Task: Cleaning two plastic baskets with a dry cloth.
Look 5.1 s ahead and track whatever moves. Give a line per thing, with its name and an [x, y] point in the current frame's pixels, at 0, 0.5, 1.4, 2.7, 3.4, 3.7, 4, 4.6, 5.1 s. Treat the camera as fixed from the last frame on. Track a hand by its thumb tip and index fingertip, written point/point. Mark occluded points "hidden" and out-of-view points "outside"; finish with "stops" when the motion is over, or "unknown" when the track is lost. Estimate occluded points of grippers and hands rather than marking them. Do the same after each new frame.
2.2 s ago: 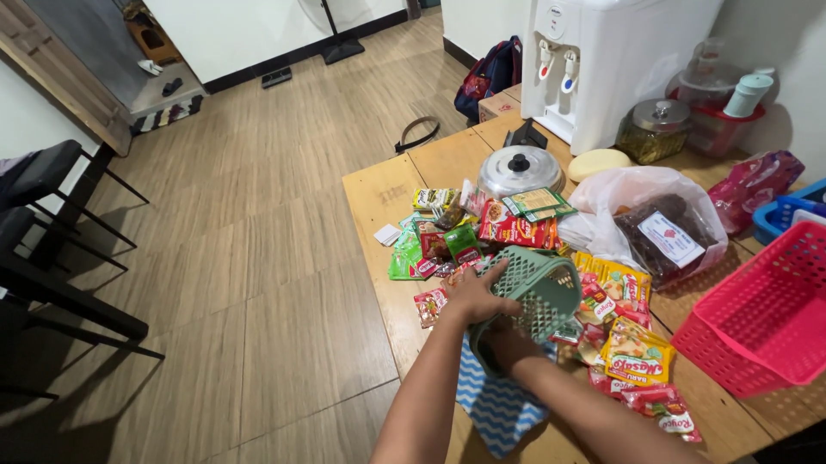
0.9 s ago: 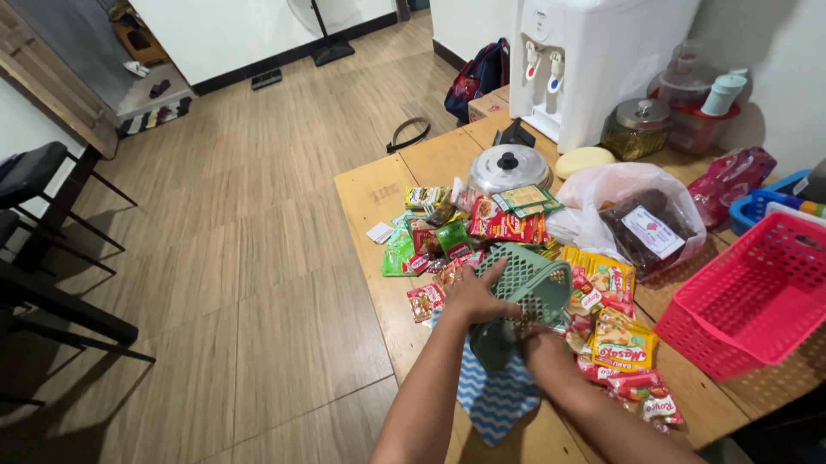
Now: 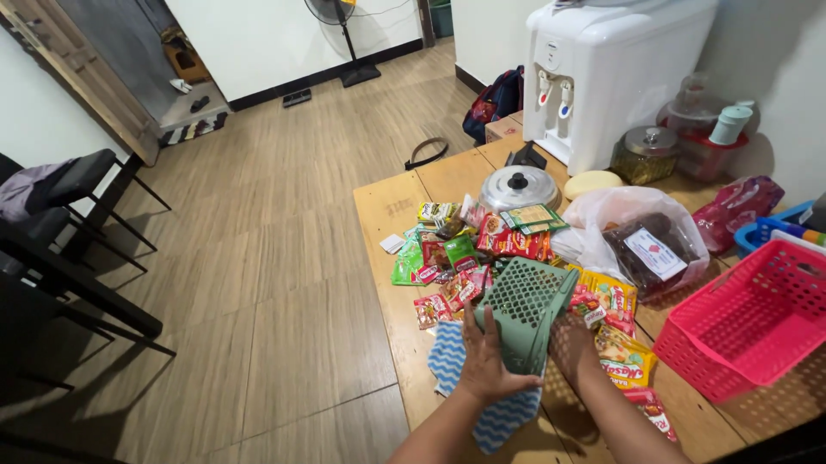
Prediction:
green plastic basket: [525, 313] [498, 297] [483, 303] [488, 304] [493, 299] [493, 300] [493, 300] [497, 306] [494, 308]
left hand: [541, 382]/[489, 306] [493, 288]/[483, 239] [492, 278]/[486, 254] [503, 273]/[493, 252] [504, 273]/[496, 251] [504, 272]/[495, 251] [503, 273]/[496, 251] [512, 274]/[503, 253] [511, 268]/[499, 249]
right hand: [557, 338]/[561, 328] [505, 336]/[498, 340] [477, 320]/[471, 306] [488, 330]/[485, 319] [497, 344]/[490, 331] [496, 329]/[484, 322] [499, 335]/[488, 326] [511, 331]/[504, 322] [519, 283]/[513, 272]

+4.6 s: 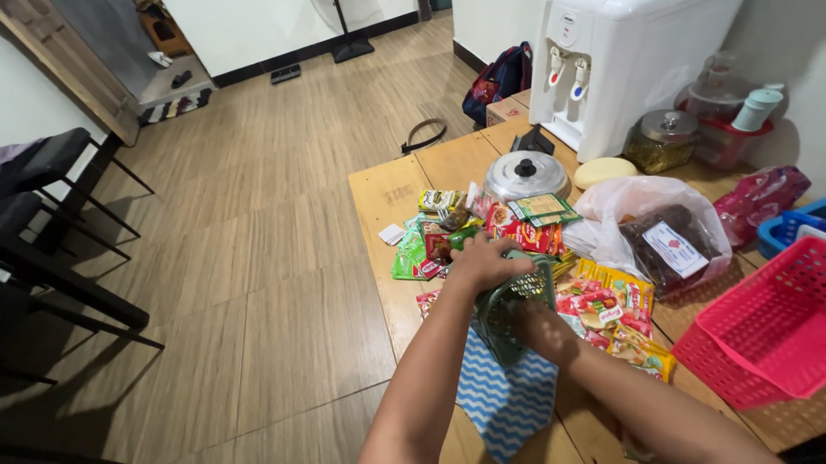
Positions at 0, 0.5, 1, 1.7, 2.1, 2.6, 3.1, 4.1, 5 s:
small white wiping cloth: hidden hidden [549, 297] [483, 317] [564, 298] [561, 282] [541, 281] [533, 294] [483, 298]
left hand: [532, 274]/[519, 249] [531, 267]/[514, 244] [522, 243]/[509, 239] [520, 247]/[504, 239] [520, 279]/[508, 247] [498, 269]/[501, 244] [521, 278]/[503, 241] [516, 257]/[501, 237] [518, 255]/[508, 238]
right hand: [523, 328]/[515, 319] [538, 282]/[531, 270] [551, 304]/[550, 294] [508, 332]/[498, 318] [577, 299]/[576, 284] [577, 270]/[577, 258] [556, 281]/[552, 271] [536, 270]/[545, 271] [506, 311]/[489, 298]

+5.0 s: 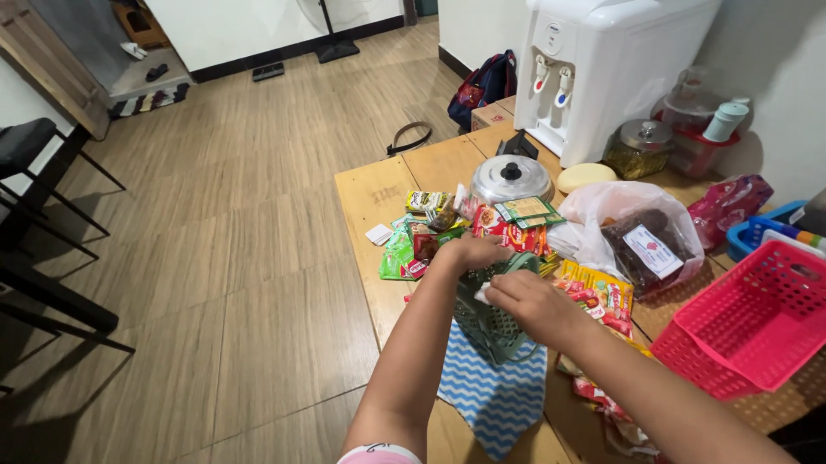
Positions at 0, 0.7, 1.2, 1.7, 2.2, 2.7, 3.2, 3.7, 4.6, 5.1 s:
green plastic basket: [497, 313] [500, 301] [501, 308] [508, 296] [523, 311] [521, 314] [526, 307] [534, 300] stops
small white wiping cloth: [484, 294] [522, 300] [539, 257] [585, 292] [557, 246] [532, 257] [555, 260] [566, 260] [556, 273] [535, 294]
left hand: [514, 253]/[503, 237] [518, 252]/[505, 236] [520, 247]/[501, 238] [486, 278]/[470, 243] [502, 383]/[474, 306] [494, 298]/[490, 286] [517, 306]/[519, 287] [540, 310]/[528, 303] [514, 325]/[505, 272] [523, 313]/[509, 272]
right hand: [507, 307]/[490, 294] [505, 343]/[485, 321] [545, 262]/[539, 255] [594, 281]/[592, 274] [571, 245]/[561, 241] [545, 253]/[537, 249] [568, 259]/[559, 254] [582, 262]/[572, 257] [570, 285]/[561, 271] [519, 326]/[503, 306]

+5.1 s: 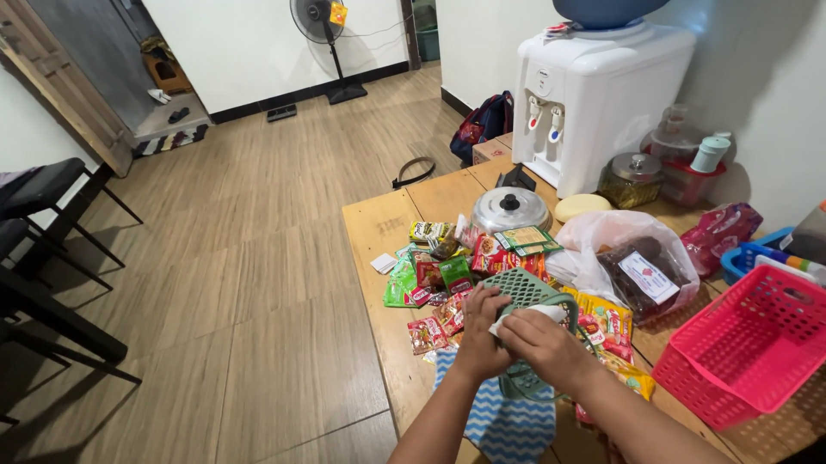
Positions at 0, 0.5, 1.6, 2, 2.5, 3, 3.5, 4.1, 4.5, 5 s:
small white wiping cloth: [532, 316] [540, 304] [534, 309] [542, 318] [537, 321] [517, 315] [583, 306] [531, 308] [529, 320] [543, 304]
left hand: [523, 336]/[507, 296] [515, 335]/[510, 302] [519, 337]/[512, 303] [484, 298]/[522, 301] [495, 291]/[521, 300] [495, 295]/[518, 301] [524, 315]/[514, 299] [493, 296]/[513, 298] [481, 286]/[516, 298] [482, 286]/[514, 297]
right hand: [518, 347]/[502, 328] [557, 322]/[543, 305] [551, 334]/[536, 311] [519, 363]/[512, 348] [527, 370]/[513, 351] [535, 336]/[517, 315] [584, 315]/[586, 306] [549, 323]/[535, 306] [507, 366]/[503, 352] [526, 336]/[510, 320]

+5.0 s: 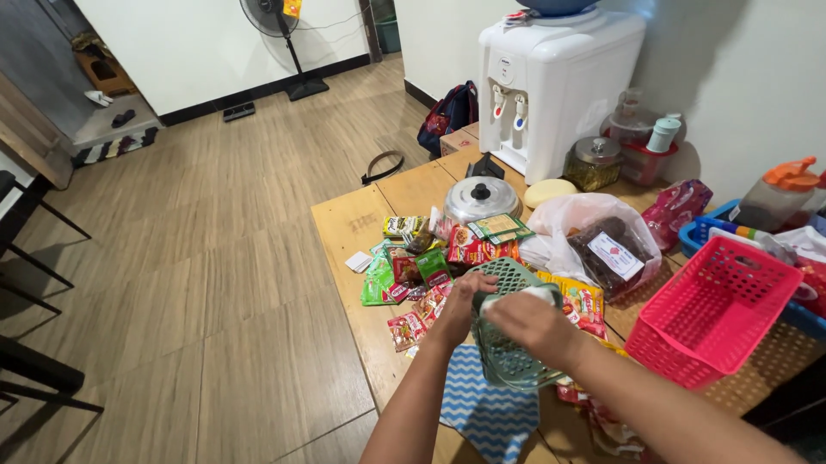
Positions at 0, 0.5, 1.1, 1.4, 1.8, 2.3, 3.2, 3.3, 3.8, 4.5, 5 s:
green plastic basket: [515, 324] [521, 322] [528, 319] [524, 319] [521, 322] [497, 327] [549, 288] [553, 287] [495, 309] [508, 329] [513, 326]
small white wiping cloth: [523, 296] [563, 296] [615, 309] [618, 310] [616, 316] [595, 325] [632, 352] [631, 353] [602, 303] [455, 286] hidden
left hand: [461, 283]/[492, 291] [471, 283]/[494, 290] [536, 398]/[519, 309] [526, 390]/[523, 313] [496, 325]/[501, 296] [466, 311]/[450, 311] [439, 293]/[449, 312] [448, 293]/[453, 310] [434, 316]/[433, 330] [443, 293]/[453, 290] [454, 301]/[458, 286]
right hand: [508, 330]/[491, 316] [568, 305]/[563, 292] [637, 294]/[629, 279] [639, 295]/[631, 281] [629, 296]/[619, 285] [602, 303]/[594, 294] [639, 305]/[627, 283] [642, 302]/[628, 287] [606, 290]/[609, 275] [456, 313]/[452, 303] [472, 339]/[475, 337]

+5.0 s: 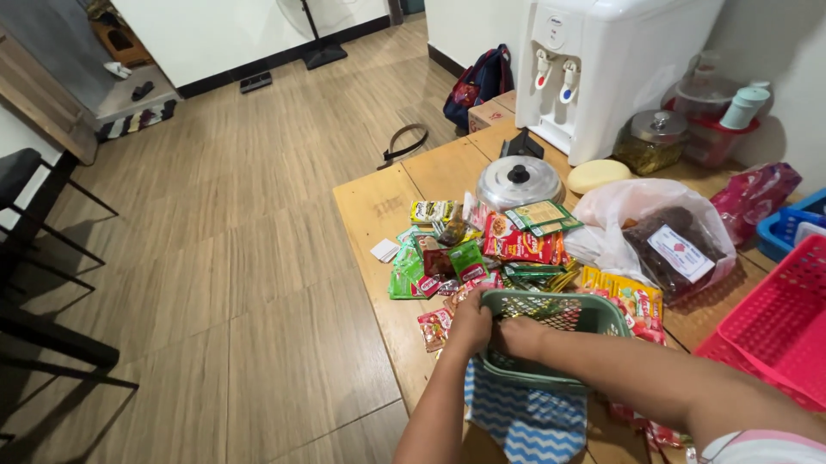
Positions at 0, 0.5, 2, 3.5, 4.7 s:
green plastic basket: [552, 338] [557, 340] [541, 333] [534, 323] [534, 316]
left hand: [485, 306]/[490, 289] [490, 308]/[492, 289] [506, 290]/[523, 271] [533, 272]/[538, 259] [524, 262]/[533, 256]
right hand: [502, 344]/[504, 341] [537, 339]/[541, 343] [472, 326]/[464, 306] [516, 312]/[511, 300] [484, 285]/[474, 270]

